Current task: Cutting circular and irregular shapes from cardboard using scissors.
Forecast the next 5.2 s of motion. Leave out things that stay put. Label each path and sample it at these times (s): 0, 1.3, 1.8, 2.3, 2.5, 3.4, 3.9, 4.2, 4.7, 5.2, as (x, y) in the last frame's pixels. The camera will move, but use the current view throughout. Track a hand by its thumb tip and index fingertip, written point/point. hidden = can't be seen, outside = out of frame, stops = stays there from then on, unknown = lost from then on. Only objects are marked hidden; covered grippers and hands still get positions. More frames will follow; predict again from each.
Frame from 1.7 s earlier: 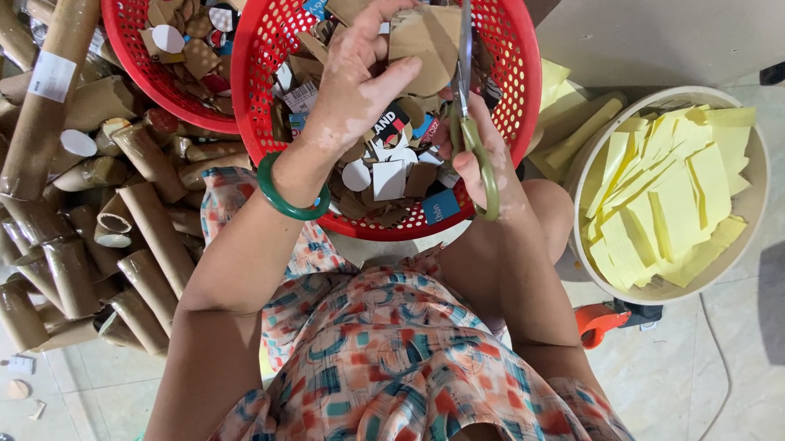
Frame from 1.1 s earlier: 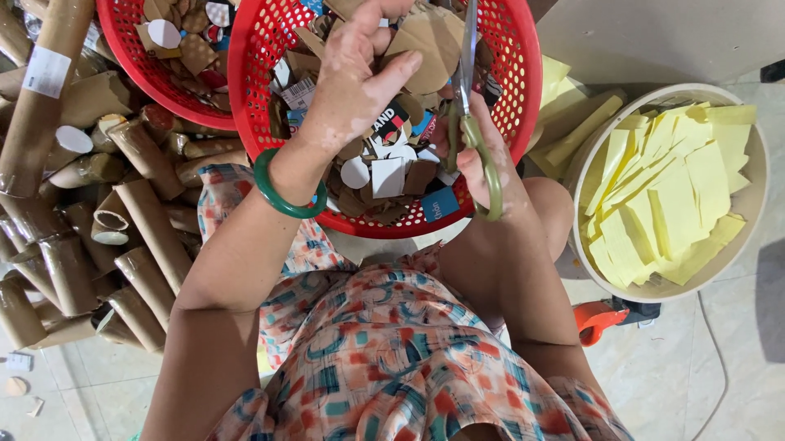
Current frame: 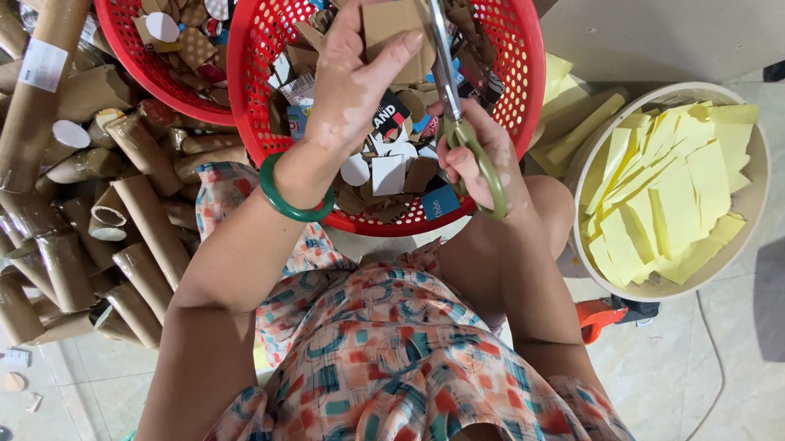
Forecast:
green-handled scissors: (454, 119) (455, 119) (462, 119) (466, 120) (463, 122) (468, 114) (479, 109) stops
brown cardboard piece with black print on one side: (399, 39) (409, 53) (403, 39) (407, 54) (411, 64) (403, 54) (398, 121) stops
left hand: (409, 35)/outside (421, 66)/(429, 20) (413, 42)/(421, 17) (421, 58)/(431, 18) (420, 67)/(431, 37) (407, 60)/(412, 37) (336, 84)/(348, 76) (342, 77)/(351, 62) (409, 48)/(424, 21) (439, 64)/(436, 17)
right hand: (452, 155)/(433, 114) (468, 170)/(431, 105) (466, 163)/(437, 108) (473, 166)/(439, 113) (473, 174)/(437, 112) (475, 153)/(443, 111) (484, 138)/(454, 100) (481, 138)/(456, 99) (487, 128)/(459, 85) (492, 138)/(457, 87)

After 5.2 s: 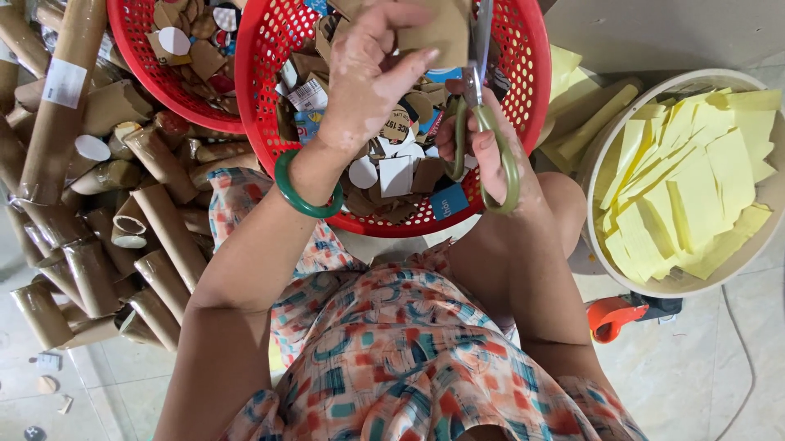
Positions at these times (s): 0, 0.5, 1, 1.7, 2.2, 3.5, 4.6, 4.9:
green-handled scissors: (476, 103) (471, 107) (475, 110) (471, 108) (464, 114) stops
plain brown cardboard piece: (432, 32) (430, 43) (428, 49) (411, 40) (417, 56) (407, 53) (409, 47) (413, 48)
left hand: (433, 65)/(427, 18) (424, 54)/outside (424, 56)/outside (406, 33)/(408, 0) (415, 44)/(420, 24) (416, 35)/(411, 9) (427, 48)/(416, 2) (419, 43)/(427, 13)
right hand: (485, 137)/(452, 87) (465, 153)/(457, 84) (476, 156)/(458, 89) (474, 148)/(447, 96) (469, 165)/(444, 92) (478, 166)/(439, 98) (462, 156)/(442, 103) (473, 162)/(445, 101)

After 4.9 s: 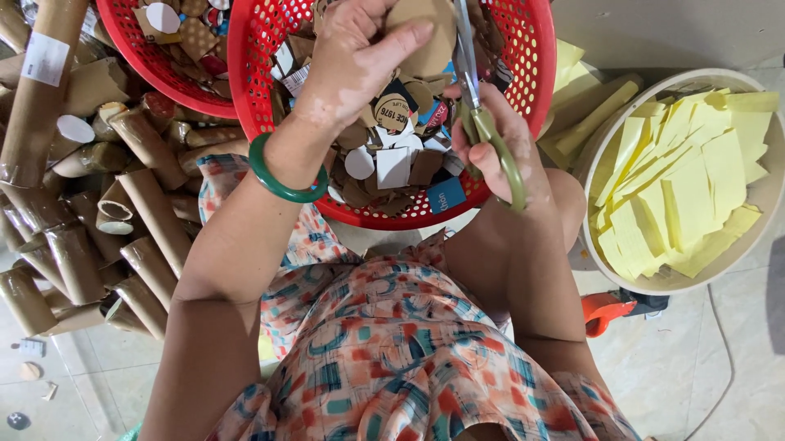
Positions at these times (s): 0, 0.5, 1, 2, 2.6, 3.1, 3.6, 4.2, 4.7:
plain brown cardboard piece: (421, 36) (409, 40) (417, 44) (407, 40) (401, 43) (391, 116) stops
cardboard piece with yellow lettering: hidden hidden hidden hidden hidden hidden (403, 35) (435, 32) (427, 33)
left hand: (425, 30)/outside (416, 32)/(425, 4) (428, 50)/(441, 14) (402, 43)/(410, 25) (395, 34)/(396, 34) (334, 54)/(348, 39) (371, 19)/(366, 21) (399, 18)/(383, 12) (429, 29)/outside
right hand: (480, 157)/(449, 93) (470, 158)/(445, 104) (478, 159)/(444, 93) (473, 158)/(443, 108) (473, 135)/(454, 95) (471, 131)/(455, 92) (476, 131)/(463, 92) (475, 142)/(457, 73) (466, 137)/(451, 90)

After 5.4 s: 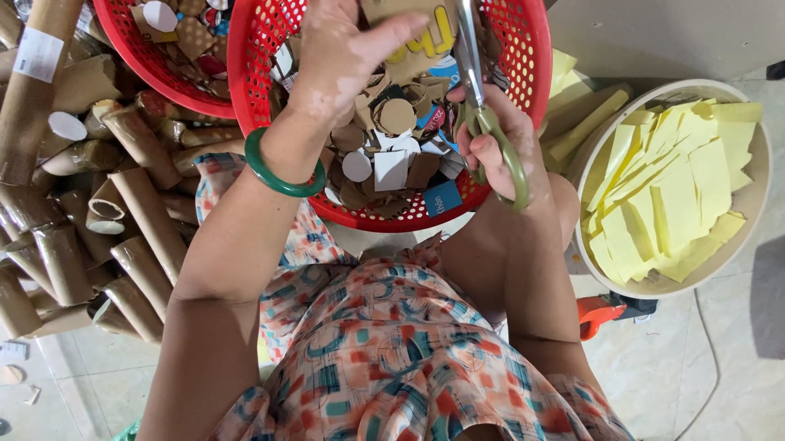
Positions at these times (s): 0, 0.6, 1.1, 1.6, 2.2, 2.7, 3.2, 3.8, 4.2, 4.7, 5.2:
green-handled scissors: (476, 107) (467, 104) (471, 105) (465, 111) (463, 114) (461, 113) (462, 107) (466, 110) (465, 114) (466, 115) (463, 108)
cardboard piece with yellow lettering: (415, 27) (413, 32) (413, 39) (406, 44) (408, 50) (408, 49) (411, 35) (415, 40) (414, 47) (403, 37) (413, 24)
left hand: (418, 25)/outside (427, 29)/(418, 1) (427, 34)/outside (415, 54)/outside (416, 51)/(415, 16) (416, 43)/(412, 21) (410, 20)/(407, 3) (428, 43)/(430, 1) (423, 57)/(428, 5) (413, 48)/(417, 17) (421, 30)/(426, 22)
right hand: (478, 145)/(452, 98) (475, 143)/(444, 85) (471, 144)/(447, 96) (465, 153)/(440, 102) (467, 159)/(438, 102) (472, 162)/(438, 97) (464, 145)/(440, 100) (467, 151)/(441, 100) (469, 163)/(439, 105) (470, 153)/(440, 110) (472, 150)/(440, 93)

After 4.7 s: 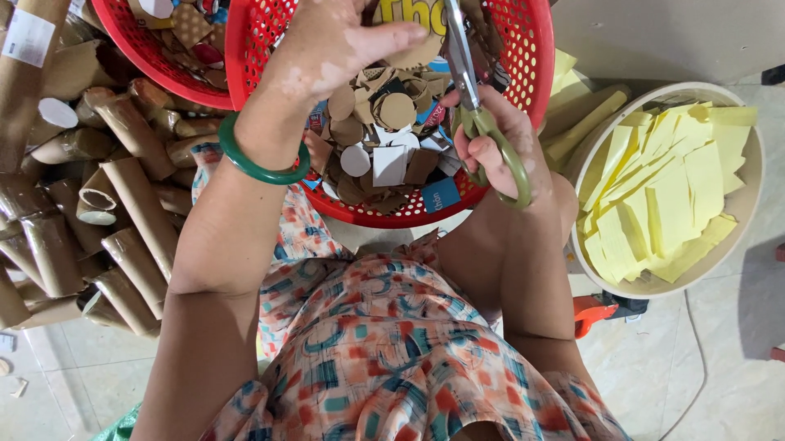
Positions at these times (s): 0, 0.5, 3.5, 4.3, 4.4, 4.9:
green-handled scissors: (472, 109) (470, 102) (505, 93) (495, 81) stops
cardboard piece with yellow lettering: (408, 27) (421, 13) hidden hidden hidden (416, 99)
left hand: (419, 39)/(423, 7) (428, 21)/(433, 12) unknown
right hand: (476, 148)/(445, 103) (479, 145)/(445, 86) (496, 124)/(480, 85) (489, 110)/(476, 74) stops

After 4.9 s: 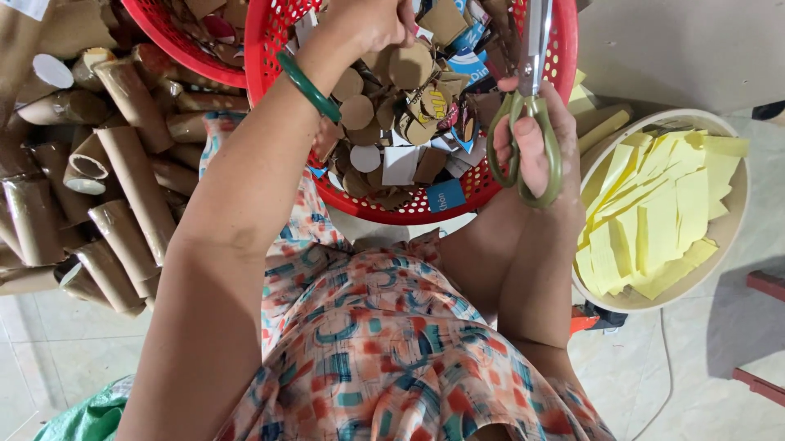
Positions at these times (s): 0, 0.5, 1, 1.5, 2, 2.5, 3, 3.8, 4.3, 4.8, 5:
green-handled scissors: (527, 96) (529, 96) (528, 96) (503, 103) (511, 103) (518, 102) (513, 99) (509, 104) (508, 101) (513, 103) (512, 108)
plain brown cardboard rectangle: hidden hidden (462, 3) (483, 7) (478, 5) (483, 18) (470, 4) (467, 33) (462, 1) (473, 17) (465, 17)
left hand: (407, 33)/(408, 31) (432, 41)/(419, 25) outside (485, 22)/outside (482, 17)/outside (490, 33)/outside (475, 10)/outside (468, 45)/(456, 3) outside (481, 31)/outside (475, 28)/outside
right hand: (519, 121)/(503, 87) (518, 120)/(505, 86) (538, 122)/(501, 67) (486, 146)/(499, 60) (494, 131)/(487, 80) (517, 157)/(491, 77) (505, 143)/(491, 81) (517, 161)/(487, 82) (503, 138)/(481, 92) (520, 148)/(483, 82) (517, 149)/(481, 90)

